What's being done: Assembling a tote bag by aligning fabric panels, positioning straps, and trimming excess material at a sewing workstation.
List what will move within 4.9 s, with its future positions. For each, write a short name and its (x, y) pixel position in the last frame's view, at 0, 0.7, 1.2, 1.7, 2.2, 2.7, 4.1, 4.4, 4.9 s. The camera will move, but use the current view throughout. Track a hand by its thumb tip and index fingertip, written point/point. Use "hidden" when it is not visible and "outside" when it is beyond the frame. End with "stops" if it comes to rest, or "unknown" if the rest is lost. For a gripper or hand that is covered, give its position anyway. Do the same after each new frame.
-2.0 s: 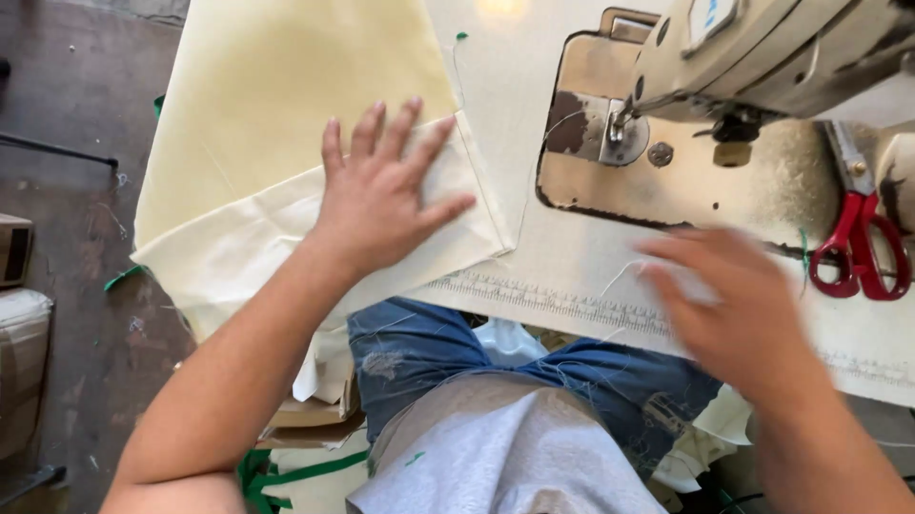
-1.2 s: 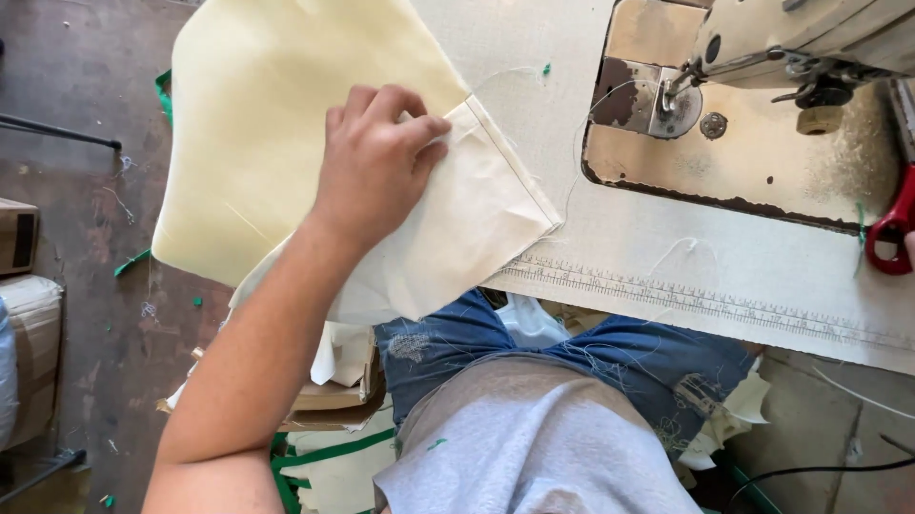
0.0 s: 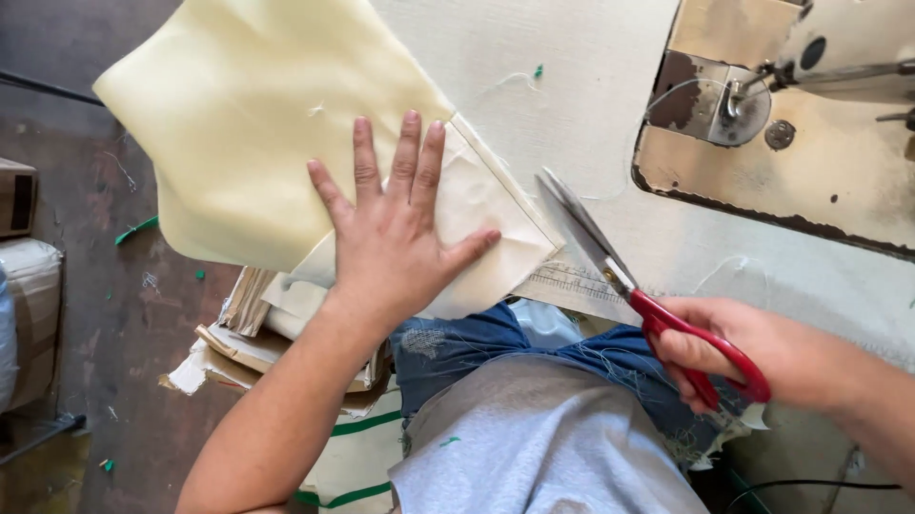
red-handled scissors: (635, 296) (762, 288) (586, 294) (565, 239) (811, 270) outside stops
cream tote bag panel with green strap: (322, 157) (321, 158) (319, 168) (294, 169) (303, 163) (345, 394) (517, 191) (513, 216) (541, 227)
left hand: (495, 227)/(436, 123) (473, 179)/(532, 83) (478, 198)/(413, 60) (484, 203)/(419, 66) (475, 201)/(501, 143) (349, 410)/(395, 388) (557, 182)/(561, 163) (424, 27)/outside (539, 218)/(541, 175)
right hand: (641, 334)/(665, 363) (741, 336)/(764, 355) (594, 333)/(616, 350) (577, 286)/(612, 304) (767, 317)/(785, 325) (550, 176)/(556, 95) (655, 378)/(630, 365) (578, 359)/(556, 327) (646, 339)/(620, 318)

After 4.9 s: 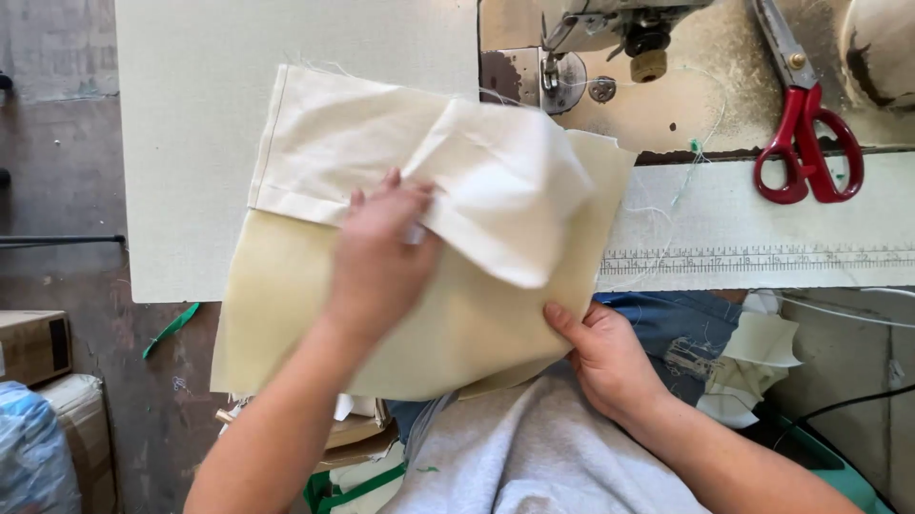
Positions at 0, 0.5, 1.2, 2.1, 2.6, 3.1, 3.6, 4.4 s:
cream tote bag panel with green strap: (422, 236) (412, 234) (407, 223) (420, 221) (424, 221) (396, 219) (387, 229) (400, 236)
left hand: (413, 228)/(403, 192) (350, 160)/(300, 105) (341, 197)/(315, 145) (491, 200)/(460, 127) (492, 198)/(470, 122) (456, 177)/(423, 108) (203, 125)/(174, 108) (490, 172)/(498, 157)
right hand: (551, 307)/(534, 295) (544, 316)/(527, 300) (564, 249)/(575, 163) (615, 170)/(636, 136) (551, 234)/(578, 154) (536, 215)/(565, 125) (542, 215)/(566, 129) (563, 215)/(569, 136)

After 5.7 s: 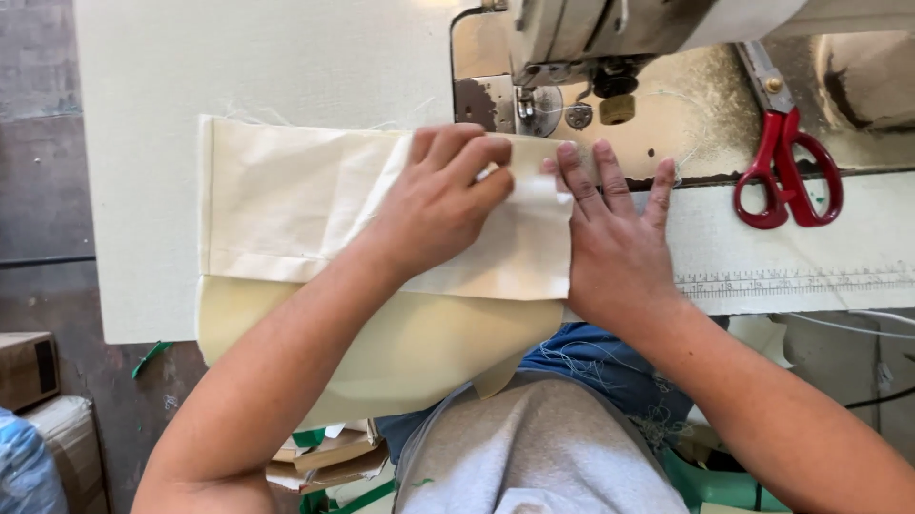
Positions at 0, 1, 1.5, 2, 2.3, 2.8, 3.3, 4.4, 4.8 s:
cream tote bag panel with green strap: (383, 264) (383, 262) (381, 262) (383, 263) (401, 264) (387, 268) (384, 270) (354, 260) (350, 262)
left hand: (496, 177)/(497, 181) (527, 222)/(545, 159) (533, 223)/(541, 154) (510, 209)/(509, 133) (284, 158)/(239, 108) (229, 177)/(200, 141) (239, 186)/(198, 143) (501, 196)/(505, 135) (516, 215)/(513, 138)
right hand: (543, 244)/(550, 162) (562, 244)/(580, 161) (542, 237)/(553, 168) (544, 248)/(554, 170) (546, 254)/(553, 169) (518, 255)/(533, 159) (531, 248)/(535, 163) (515, 219)/(521, 140) (548, 161)/(548, 93)

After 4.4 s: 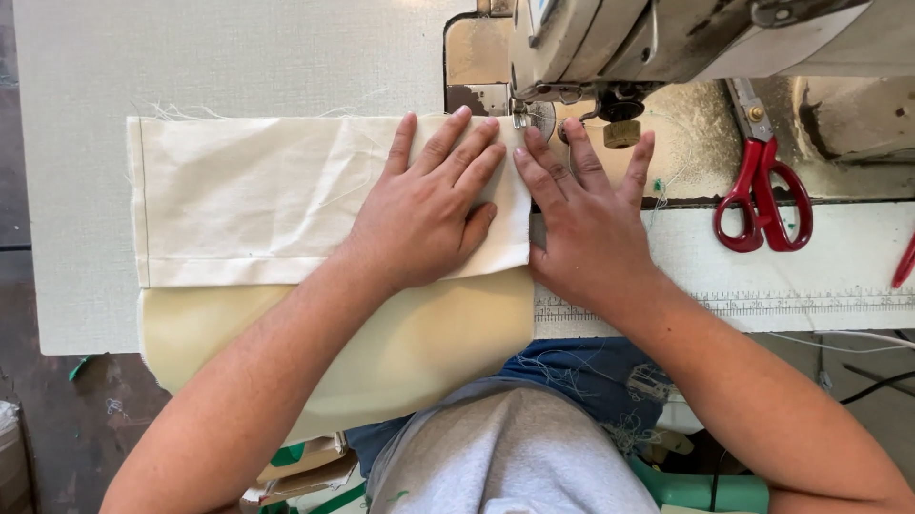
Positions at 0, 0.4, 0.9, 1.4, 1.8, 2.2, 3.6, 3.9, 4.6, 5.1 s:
cream tote bag panel with green strap: (336, 268) (331, 270) (332, 255) (332, 266) (328, 263) (321, 231) (333, 134) (333, 142) (206, 202) (208, 262)
left hand: (493, 207)/(499, 144) (507, 228)/(507, 148) (504, 249)/(491, 209) (494, 269)/(497, 263) (505, 248)/(500, 166) (505, 219)/(499, 126) (544, 147)/(510, 59) (546, 153)/(508, 60) (405, 169)/(367, 80) (369, 196)/(316, 135)
right hand: (506, 231)/(515, 150) (543, 174)/(544, 104) (599, 207)/(628, 142) (532, 292)/(524, 265) (525, 300)/(518, 266) (523, 268)/(516, 229) unknown

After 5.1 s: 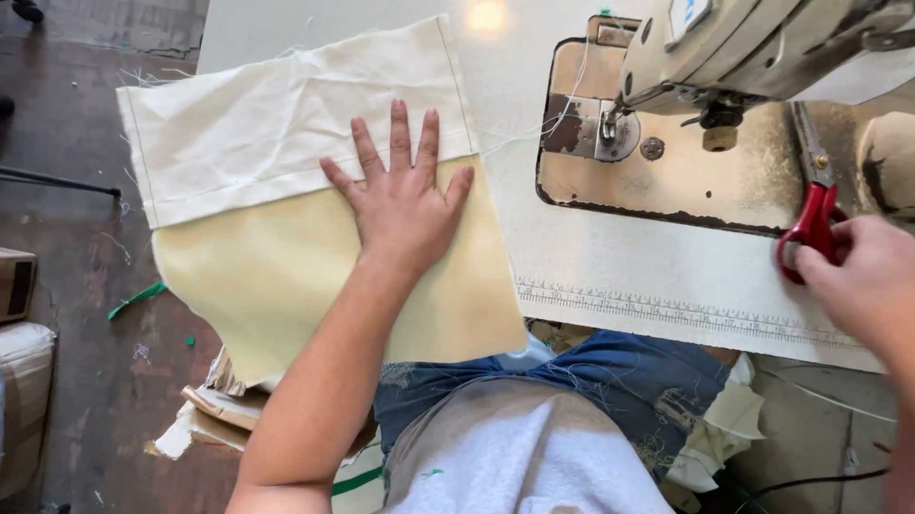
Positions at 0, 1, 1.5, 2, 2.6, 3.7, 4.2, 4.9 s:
red-handled scissors: (821, 188) (551, 268) (659, 242) (831, 179) stops
cream tote bag panel with green strap: (322, 200) (264, 218) (252, 219) outside (468, 275) (519, 224) (516, 222) (522, 208)
left hand: (469, 168)/(431, 113) (447, 232)/(402, 155) (418, 321)/(406, 232) outside (202, 235)/(179, 228) (563, 215)/(576, 162) (553, 211)/(552, 140) (440, 142)/(390, 60)
right hand: (794, 251)/(824, 245) (574, 286)/(602, 325) (666, 295)/(698, 294) (615, 253)/(632, 184) (773, 235)/(784, 193) (628, 240)/(643, 192) (582, 241)/(610, 166) (587, 226)/(614, 151)

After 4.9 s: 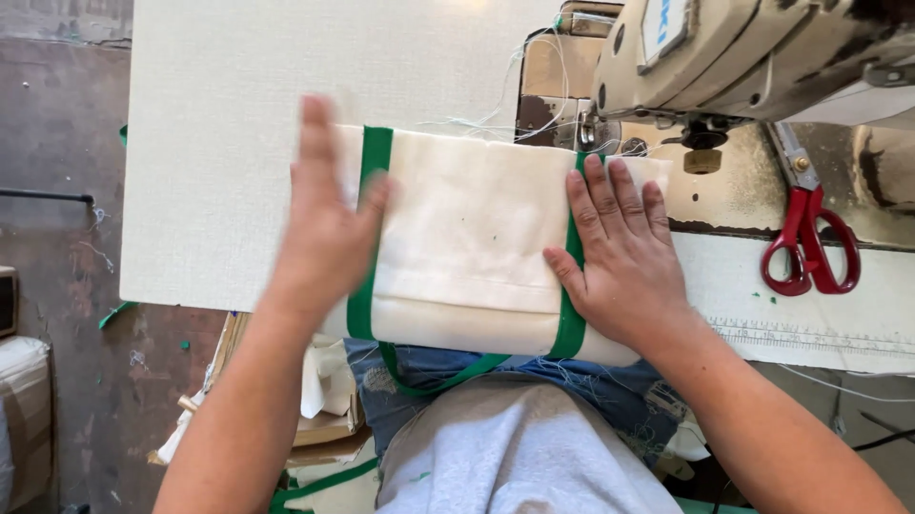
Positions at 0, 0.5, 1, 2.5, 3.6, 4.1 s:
left hand: (385, 176)/(319, 91) (388, 184)/(347, 108) (361, 199)/(338, 142) (575, 237)/(583, 159) (585, 249)/(586, 167) (593, 242)/(593, 163)
right hand: (551, 251)/(577, 171) (555, 245)/(575, 170) (595, 241)/(619, 168) (571, 238)/(585, 162) (582, 222)/(589, 150) outside

